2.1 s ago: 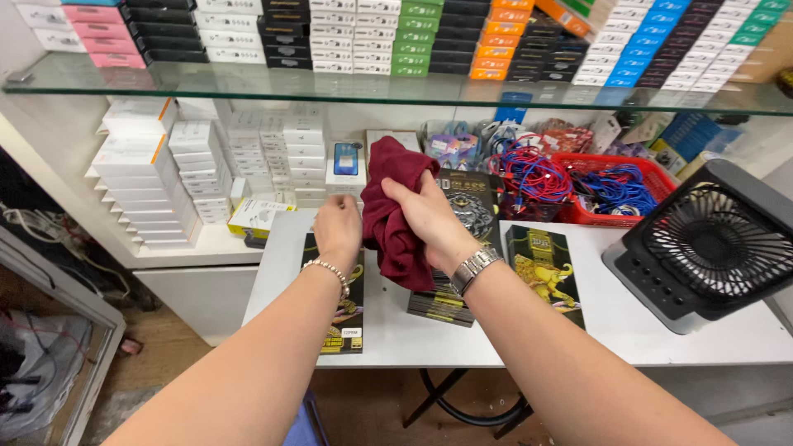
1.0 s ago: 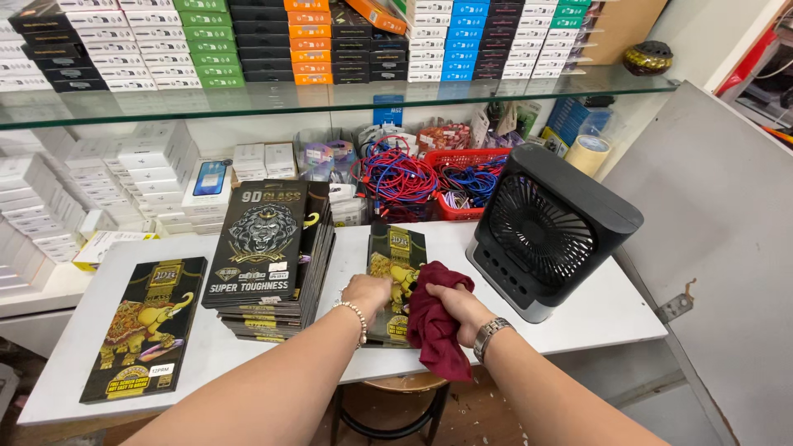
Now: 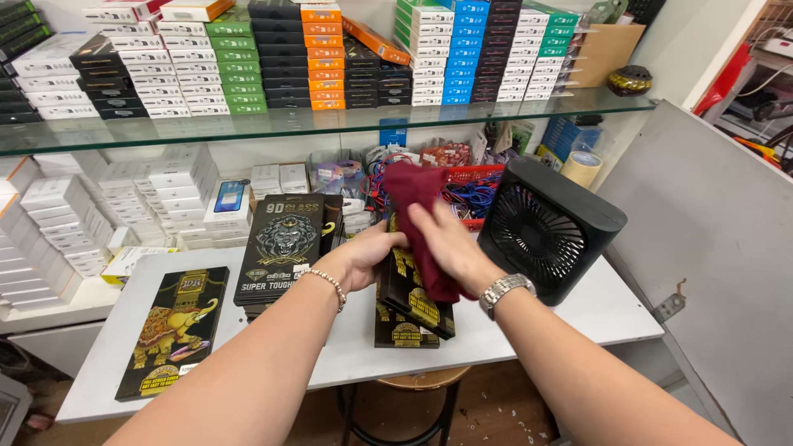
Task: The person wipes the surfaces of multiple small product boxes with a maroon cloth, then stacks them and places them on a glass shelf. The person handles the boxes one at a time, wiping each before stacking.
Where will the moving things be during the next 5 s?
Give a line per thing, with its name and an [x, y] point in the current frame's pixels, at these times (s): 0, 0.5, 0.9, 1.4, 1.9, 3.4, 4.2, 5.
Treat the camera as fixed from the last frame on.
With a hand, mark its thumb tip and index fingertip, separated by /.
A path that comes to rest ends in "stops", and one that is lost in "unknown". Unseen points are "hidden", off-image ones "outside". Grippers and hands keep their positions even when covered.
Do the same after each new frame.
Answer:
maroon cloth: [419, 217] [459, 238] [491, 263] [503, 311] [479, 290] [500, 357] [517, 276] [449, 286]
black and gold elephant box: [413, 282] [396, 294] [412, 306] [447, 277] [447, 225] [470, 275] [456, 276] [366, 199]
left hand: [411, 241]/[419, 227] [426, 267]/[434, 246] [445, 285]/[460, 256] [457, 245]/[461, 227] [455, 221]/[468, 222] [460, 221]/[482, 239] [436, 222]/[450, 233] [322, 160]/[344, 176]
right hand: [418, 214]/[429, 200] [457, 181]/[458, 183] [499, 206]/[509, 206] [519, 252]/[497, 253] [464, 289]/[492, 273] [501, 271]/[483, 263] [513, 254]/[520, 250] [457, 233]/[439, 232]

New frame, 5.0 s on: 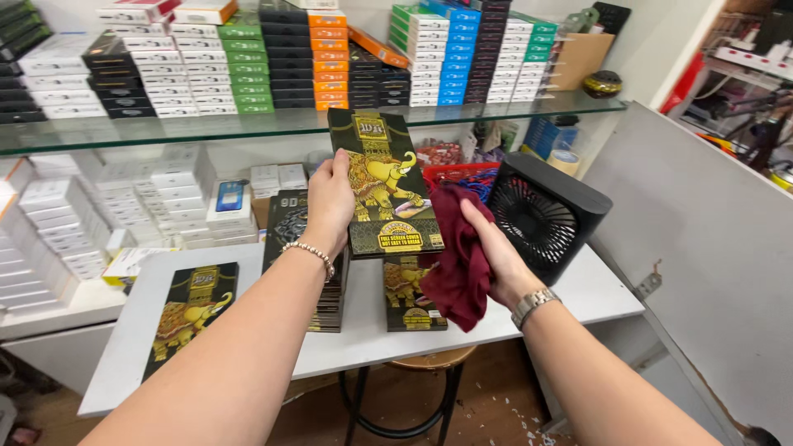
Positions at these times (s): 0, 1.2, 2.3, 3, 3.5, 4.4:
maroon cloth: [458, 258] [189, 333] [396, 214] [462, 296] [447, 257] [445, 237]
black and gold elephant box: [384, 182] [182, 302] [194, 318] stops
black and gold elephant box with white sticker: [413, 292] [413, 292] [413, 292] [421, 280] [431, 272] [410, 269]
left hand: [339, 150]/[355, 165] [160, 291]/[151, 289] [329, 166]/[329, 167] [405, 263]/[405, 276] [421, 219]/[451, 235] [424, 240]/[430, 235]
right hand: [466, 209]/[446, 212] [161, 300]/[170, 310] [399, 167]/[390, 173] [445, 272]/[456, 278] [432, 249]/[437, 240] [442, 196]/[456, 197]

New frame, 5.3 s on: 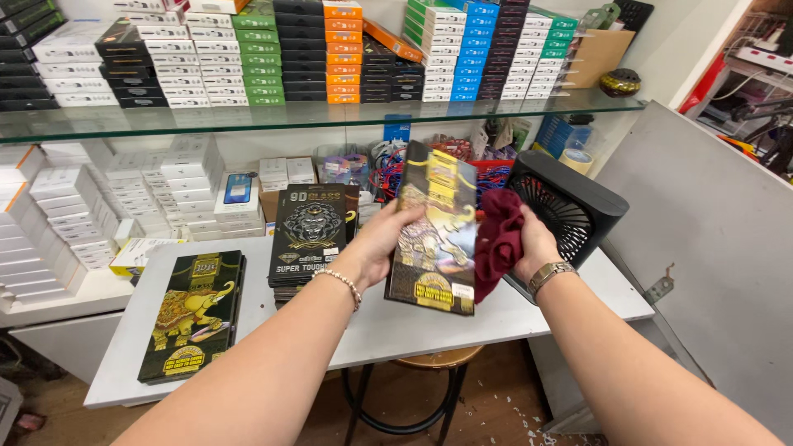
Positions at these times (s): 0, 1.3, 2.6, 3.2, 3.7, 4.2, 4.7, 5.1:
maroon cloth: [497, 238] [510, 209] [504, 232] [506, 244] [504, 231] [518, 222] [515, 182] [507, 196]
black and gold elephant box with white sticker: [435, 228] [452, 200] [470, 246] [481, 237] [473, 238] [450, 193] [434, 211] [441, 200]
left hand: [420, 210]/[427, 204] [434, 176]/[437, 173] [480, 227]/[478, 217] [479, 219]/[473, 211] [455, 217]/[457, 215] [413, 186]/[419, 190] [415, 197]/[422, 197] [412, 196]/[423, 193]
right hand: [521, 205]/[506, 204] [524, 178]/[518, 170] [516, 183]/[501, 196] [510, 201]/[502, 210] [508, 197]/[492, 204] [550, 178]/[515, 177] [496, 173]/[514, 151] [514, 175]/[515, 162]

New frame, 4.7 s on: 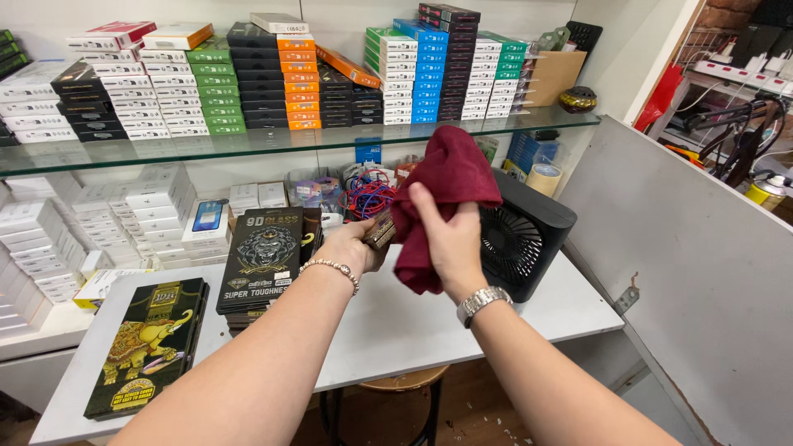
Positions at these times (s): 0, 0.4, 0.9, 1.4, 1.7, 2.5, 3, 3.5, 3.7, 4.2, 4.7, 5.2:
maroon cloth: [444, 198] [440, 212] [426, 316] [398, 311] stops
black and gold elephant box: hidden hidden hidden hidden hidden hidden hidden hidden [150, 292] [141, 256] [174, 249] [220, 249]
black and gold elephant box: [149, 346] [149, 346] [149, 346] [149, 346] [149, 346] [149, 346] [149, 346] [98, 347] [42, 276] outside [27, 252] [94, 260]
black and gold elephant box with white sticker: [382, 229] [388, 218] [388, 233] [287, 208] [153, 226] [103, 301] [121, 314] [109, 295] [64, 256] [36, 226] [77, 221] [133, 225]
left hand: [369, 217]/[375, 217] [367, 215]/[377, 212] [375, 216]/[377, 223] [291, 194]/[293, 198] [171, 207]/[165, 209] [134, 300]/[131, 288] [144, 315]/[144, 316] [145, 306]/[158, 310] [123, 272]/[131, 280] [105, 244]/[119, 260] [129, 233]/[145, 252] [161, 223]/[175, 238]
right hand: [418, 190]/[441, 169] [440, 192]/[447, 179] [413, 277]/[407, 278] [336, 197]/[324, 207] [231, 210]/[222, 220] [155, 296]/[167, 285] [173, 307]/[190, 308] [171, 284]/[170, 290] [136, 229]/[146, 240] [127, 192]/[138, 212] [164, 184]/[171, 204] [210, 178]/[215, 195]

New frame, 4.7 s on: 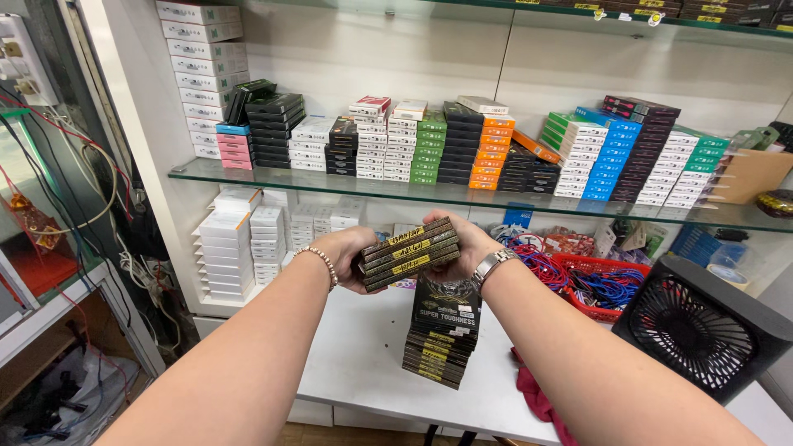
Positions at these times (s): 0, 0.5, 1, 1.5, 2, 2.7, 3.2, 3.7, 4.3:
black and gold elephant box: [411, 266] [448, 275] [483, 292] [486, 319] [455, 320] [480, 316] [509, 322] [516, 306] [510, 264]
black and gold elephant box: [410, 251] [452, 264] [491, 280] [488, 303] [435, 265] [477, 258] [516, 263] [525, 250] [516, 240]
black and gold elephant box with white sticker: [406, 235] [449, 247] [492, 225] [496, 234] [479, 245] [560, 291] [507, 343] [506, 336] [506, 336]
left hand: [381, 247]/[389, 263] [407, 245]/[415, 258] [444, 201]/[464, 216] [461, 216]/[472, 217] [439, 231]/[437, 239] [457, 242]/[463, 247] [486, 254]/[492, 263] [484, 235]/[491, 248] [463, 221]/[476, 235]
right hand: [423, 217]/[422, 233] [462, 220]/[460, 233] [518, 216]/[504, 220] [530, 233]/[528, 215] [527, 257]/[514, 264] [585, 311]/[571, 311] [508, 325]/[500, 330] [538, 278]/[524, 284] [523, 228]/[516, 240]

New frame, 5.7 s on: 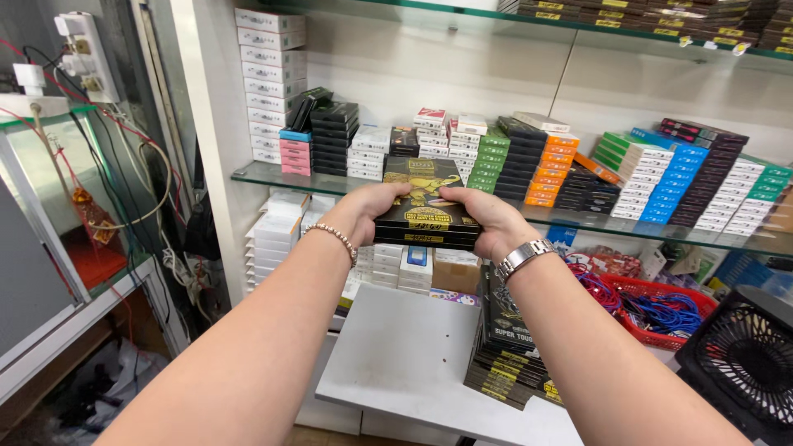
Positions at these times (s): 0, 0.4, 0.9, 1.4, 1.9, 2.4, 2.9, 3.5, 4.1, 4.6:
black and gold elephant box: [425, 239] [391, 256] [420, 224] [418, 214] hidden hidden hidden [430, 42] [427, 1] [416, 2]
black and gold elephant box: [424, 198] [387, 217] [416, 184] [421, 172] [430, 134] [472, 94] [506, 14] [436, 12] outside outside
left hand: [411, 183]/[420, 199] [371, 205]/[377, 219] [387, 172]/[397, 187] [394, 161]/[404, 177] [412, 113]/[421, 135] [460, 75]/[451, 100] outside outside outside outside
right hand: [442, 186]/[434, 192] [409, 205]/[399, 213] [437, 174]/[428, 182] [447, 146]/[434, 160] [452, 117]/[443, 124] [497, 65]/[491, 76] outside outside/[453, 1] outside/[455, 1] [449, 1]/[448, 6]

